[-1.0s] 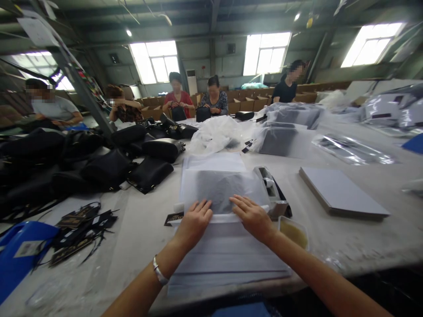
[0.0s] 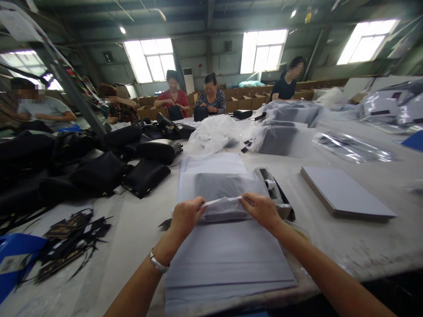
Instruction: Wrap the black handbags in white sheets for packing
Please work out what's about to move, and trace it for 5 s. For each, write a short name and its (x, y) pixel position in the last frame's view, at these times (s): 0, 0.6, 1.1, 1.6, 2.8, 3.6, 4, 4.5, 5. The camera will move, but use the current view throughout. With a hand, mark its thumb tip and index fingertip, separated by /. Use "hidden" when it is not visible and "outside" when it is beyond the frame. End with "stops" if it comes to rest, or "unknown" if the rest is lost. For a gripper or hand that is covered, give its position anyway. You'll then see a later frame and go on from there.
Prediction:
left hand: (207, 205)/(203, 206) (220, 211)/(224, 204) (227, 214)/(227, 202) (226, 215)/(226, 203) (223, 214)/(225, 202) stops
right hand: (241, 199)/(242, 199) (242, 195)/(245, 197) (286, 198)/(284, 195) (288, 199)/(286, 200) (248, 203)/(250, 204) (255, 177)/(258, 175) (280, 199)/(278, 201) (292, 220)/(288, 217) (310, 216)/(297, 211)

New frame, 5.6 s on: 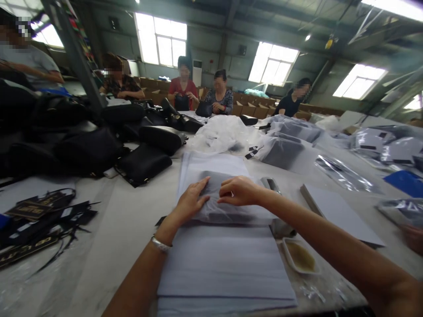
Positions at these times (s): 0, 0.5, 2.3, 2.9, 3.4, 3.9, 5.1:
black handbag: (223, 196) (224, 198) (279, 152) (294, 160) stops
thin white wrapping sheet: (225, 198) (226, 199) (276, 153) (291, 159) stops
black handbag: hidden hidden hidden (109, 208) (109, 208) (109, 208) (202, 210)
left hand: (209, 196)/(210, 178) (206, 197)/(208, 177) (264, 142)/(257, 134) (275, 131)/(267, 133) unknown
right hand: (220, 202)/(224, 201) (214, 193)/(218, 178) (297, 151)/(294, 152) unknown

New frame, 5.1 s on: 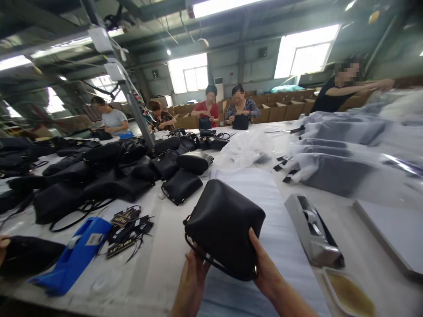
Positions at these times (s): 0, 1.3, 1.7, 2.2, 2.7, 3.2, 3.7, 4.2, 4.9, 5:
black handbag: (226, 227) (247, 206) (243, 208) (245, 209) stops
thin white wrapping sheet: (264, 247) (264, 247) (264, 247) (264, 247) (252, 223) (252, 219) (250, 208) (250, 214) stops
left hand: (187, 249)/(200, 234) (246, 222)/(242, 206) (246, 224)/(246, 207) (245, 223)/(246, 205) (239, 225)/(244, 205) (239, 228)/(244, 207) (233, 181)/(240, 166) (242, 193)/(244, 194) (240, 213)/(246, 211) (240, 216)/(246, 213)
right hand: (249, 230)/(234, 230) (322, 238)/(314, 229) (343, 294)/(342, 278) (339, 240)/(334, 233) (256, 173)/(258, 175) (256, 173)/(254, 175) (259, 187)/(254, 186) (258, 204)/(252, 184) (275, 215)/(265, 212) (277, 219)/(266, 215)

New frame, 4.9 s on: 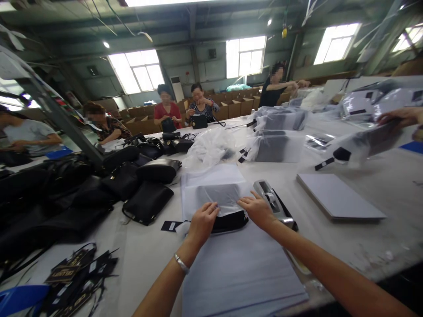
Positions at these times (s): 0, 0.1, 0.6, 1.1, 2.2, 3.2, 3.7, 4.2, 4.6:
left hand: (214, 214)/(220, 209) (215, 216)/(220, 212) (217, 229)/(220, 218) (217, 227)/(220, 217) (217, 218)/(219, 220) (219, 215)/(217, 223) (211, 226)/(216, 223) (205, 208)/(206, 209) (208, 203)/(212, 196)
right hand: (245, 205)/(237, 205) (247, 208)/(238, 207) (247, 265)/(241, 252) (241, 257)/(240, 260) (234, 240)/(227, 233) (236, 240)/(227, 229) (243, 214)/(234, 213) (237, 203)/(239, 205) (235, 200)/(242, 202)

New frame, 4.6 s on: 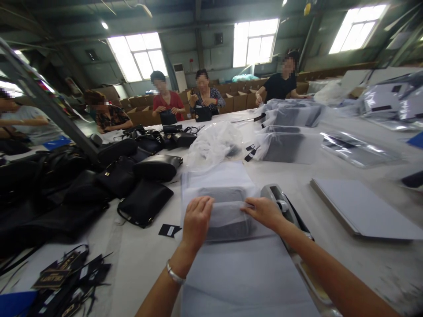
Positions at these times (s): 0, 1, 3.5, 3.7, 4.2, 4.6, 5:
left hand: (212, 210)/(217, 202) (224, 226)/(226, 211) stops
right hand: (242, 207)/(250, 209) (304, 229)/(301, 230) unknown

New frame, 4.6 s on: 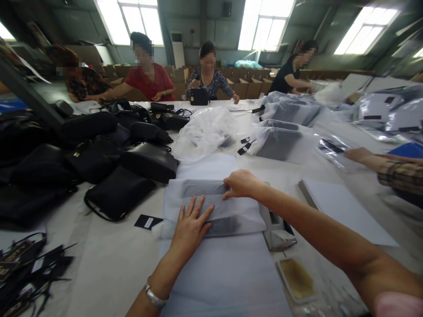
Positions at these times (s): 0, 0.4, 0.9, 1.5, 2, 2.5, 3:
left hand: (207, 221)/(213, 206) (207, 221)/(213, 207) (208, 222)/(213, 207) (207, 222)/(212, 207) (197, 210)/(200, 191) (190, 207)/(184, 187) (189, 209)/(184, 189)
right hand: (225, 195)/(231, 187) (269, 195)/(270, 193) (294, 233)/(289, 230) (300, 253)/(296, 254) (279, 225)/(271, 223) (196, 202)/(201, 199) (201, 189)/(209, 180)

